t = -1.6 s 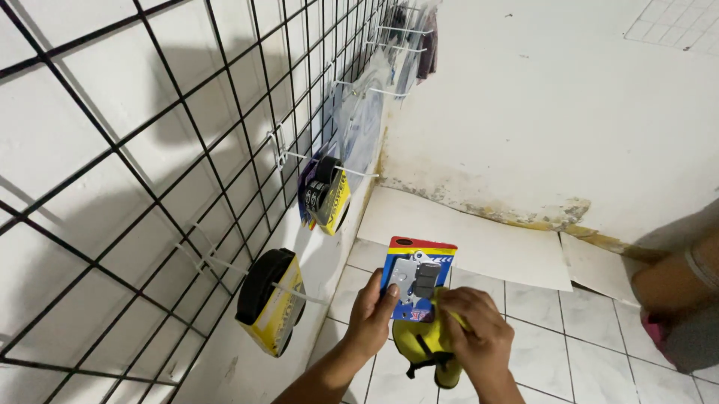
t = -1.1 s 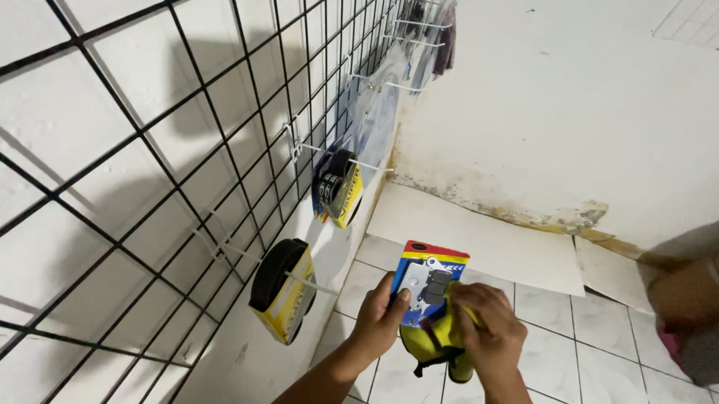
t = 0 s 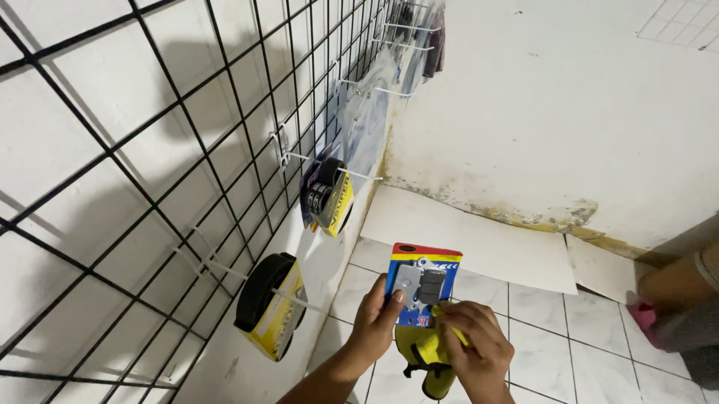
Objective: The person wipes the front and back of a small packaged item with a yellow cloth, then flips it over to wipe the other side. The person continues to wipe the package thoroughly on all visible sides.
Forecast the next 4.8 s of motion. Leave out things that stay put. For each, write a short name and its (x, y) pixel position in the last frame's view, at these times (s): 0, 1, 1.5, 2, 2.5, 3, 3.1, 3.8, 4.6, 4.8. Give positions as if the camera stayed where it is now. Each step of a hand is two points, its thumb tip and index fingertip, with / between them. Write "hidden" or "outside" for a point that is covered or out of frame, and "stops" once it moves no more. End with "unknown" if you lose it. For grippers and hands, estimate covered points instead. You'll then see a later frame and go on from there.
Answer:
blue brake pad package: (421, 284) (422, 271) (415, 274) (415, 282) (420, 287) (417, 280) (419, 280) (413, 255) (423, 253) (425, 263)
yellow cloth: (430, 350) (449, 298) (438, 319) (438, 332) (440, 339) (435, 332) (431, 333) (427, 303) (439, 292) (438, 307)
left hand: (401, 295)/(411, 289) (399, 295)/(407, 278) (383, 287)/(405, 274) (386, 298)/(397, 317) (392, 306)/(411, 311) (395, 303)/(414, 303) (396, 302)/(409, 318) (398, 276)/(418, 273) (410, 272)/(426, 276) (410, 282)/(426, 288)
right hand: (440, 327)/(441, 324) (463, 268)/(469, 273) (450, 288)/(455, 289) (443, 297)/(447, 292) (456, 305)/(462, 285) (435, 313)/(451, 283) (443, 305)/(449, 286) (435, 276)/(435, 255) (450, 269)/(448, 248) (451, 277)/(448, 260)

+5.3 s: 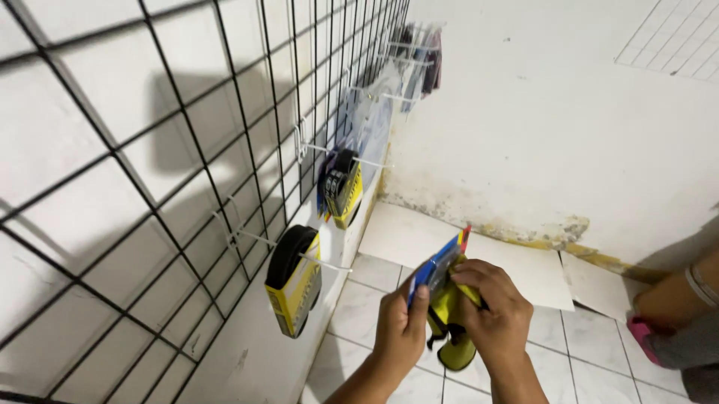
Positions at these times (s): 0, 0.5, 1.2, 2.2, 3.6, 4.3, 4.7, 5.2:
blue brake pad package: (438, 270) (425, 254) (429, 247) (437, 248) (429, 236) (424, 231) (425, 238) (422, 247)
yellow cloth: (452, 315) (440, 292) (444, 290) (447, 286) (434, 271) (427, 281) (428, 289) (425, 298)
left hand: (423, 290)/(435, 272) (411, 275)/(426, 264) (413, 266)/(427, 265) (419, 270)/(433, 286) (410, 260)/(426, 274) (407, 252)/(419, 267) (407, 261)/(420, 277) (402, 269)/(419, 281)
right hand: (461, 297)/(455, 279) (451, 279)/(446, 264) (456, 263)/(450, 245) (446, 286)/(452, 257) (422, 272)/(438, 263) (425, 271)/(438, 252) (425, 277)/(440, 260) (420, 291)/(434, 276)

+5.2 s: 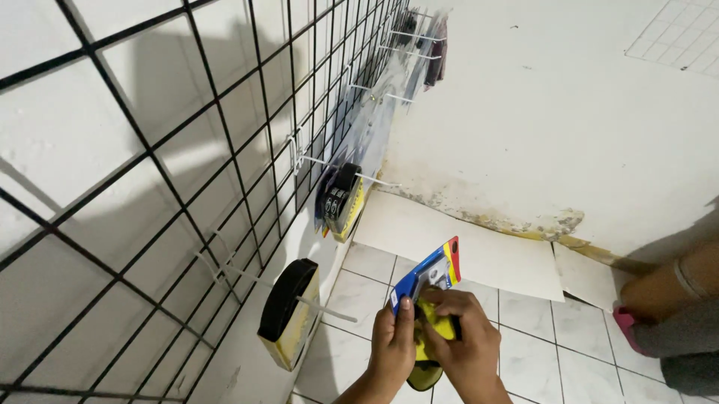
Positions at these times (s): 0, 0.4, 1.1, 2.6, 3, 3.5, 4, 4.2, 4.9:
blue brake pad package: (429, 276) (426, 283) (414, 297) (431, 279) (433, 279) (431, 281) stops
yellow cloth: (431, 334) (428, 350) (438, 351) (457, 322) (450, 327) (449, 319) (451, 316) (445, 336) (452, 326)
left hand: (407, 301)/(424, 312) (407, 313)/(418, 328) (390, 318)/(411, 321) (410, 299)/(422, 316) (411, 298)/(420, 315) (410, 298)/(421, 318) (411, 303)/(419, 324) (409, 306)/(419, 328) (404, 305)/(422, 313)
right hand: (425, 324)/(442, 312) (423, 326)/(443, 319) (446, 317)/(462, 307) (457, 299)/(458, 283) (458, 312)/(455, 293) (450, 318)/(447, 309) (449, 321)/(449, 312) (462, 308)/(466, 297) (469, 300)/(474, 286)

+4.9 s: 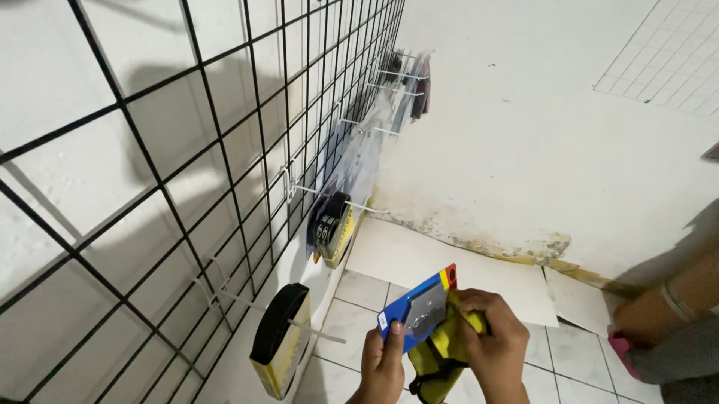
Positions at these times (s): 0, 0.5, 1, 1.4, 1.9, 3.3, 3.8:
blue brake pad package: (419, 310) (425, 307) (425, 303) (417, 290) (437, 300) (439, 308) (425, 299)
yellow cloth: (443, 351) (452, 333) (456, 329) (443, 341) (513, 309) (461, 319) (443, 311)
left hand: (395, 332)/(413, 338) (405, 326)/(409, 324) (412, 316)/(422, 325) (396, 304)/(407, 316) (415, 309)/(428, 286) (422, 320)/(434, 300) (421, 310)/(434, 288)
right hand: (459, 323)/(462, 309) (467, 302)/(471, 292) (470, 288)/(474, 277) (455, 325)/(459, 318) (529, 319)/(537, 313) (462, 318)/(462, 301) (446, 314)/(441, 296)

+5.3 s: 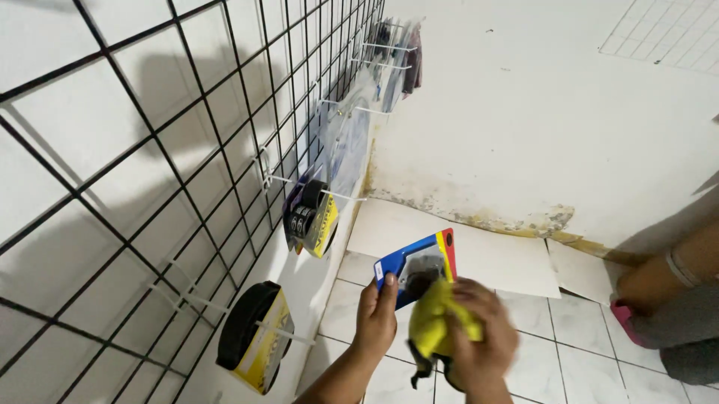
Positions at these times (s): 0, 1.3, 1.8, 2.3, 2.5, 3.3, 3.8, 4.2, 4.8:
blue brake pad package: (417, 268) (442, 278) (433, 266) (454, 271) (434, 278) (411, 295) (408, 295) (424, 304) (426, 302)
yellow cloth: (436, 327) (421, 366) (416, 337) (421, 328) (416, 347) (437, 360) (432, 360) (450, 365) (449, 360)
left hand: (389, 280)/(401, 296) (407, 297)/(415, 256) (388, 293)/(416, 253) (400, 312)/(422, 266) (391, 302)/(411, 260) (373, 308)/(381, 271) (370, 308)/(377, 270) (395, 318)/(403, 284) (398, 320)/(408, 284)
right hand: (463, 302)/(478, 299) (415, 317)/(417, 305) (407, 307)/(408, 296) (416, 308)/(410, 290) (412, 335)/(406, 316) (452, 327)/(456, 309) (447, 326)/(451, 308) (456, 314)/(457, 299) (450, 336)/(444, 315)

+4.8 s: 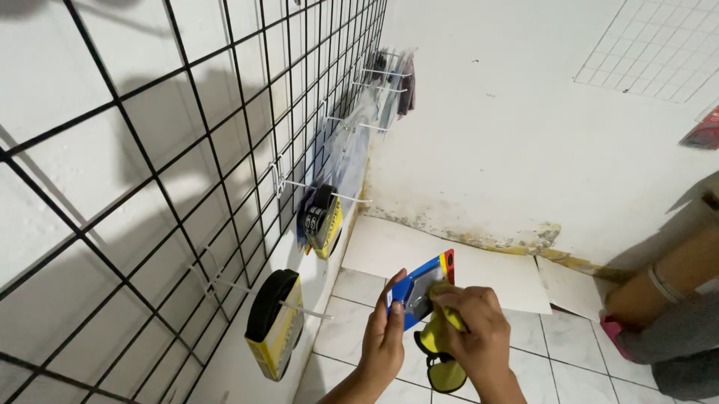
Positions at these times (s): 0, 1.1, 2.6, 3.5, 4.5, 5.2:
yellow cloth: (443, 343) (412, 344) (436, 322) (439, 326) (448, 325) (430, 351)
left hand: (396, 305)/(405, 274) (385, 304)/(396, 273) (394, 304)/(391, 277) (424, 319)/(407, 283) (412, 311)/(396, 261) (400, 297)/(385, 249)
right hand: (444, 323)/(438, 301) (405, 330)/(411, 316) (440, 307)/(441, 292) (440, 313)/(436, 303) (454, 316)/(456, 294) (437, 341)/(430, 323)

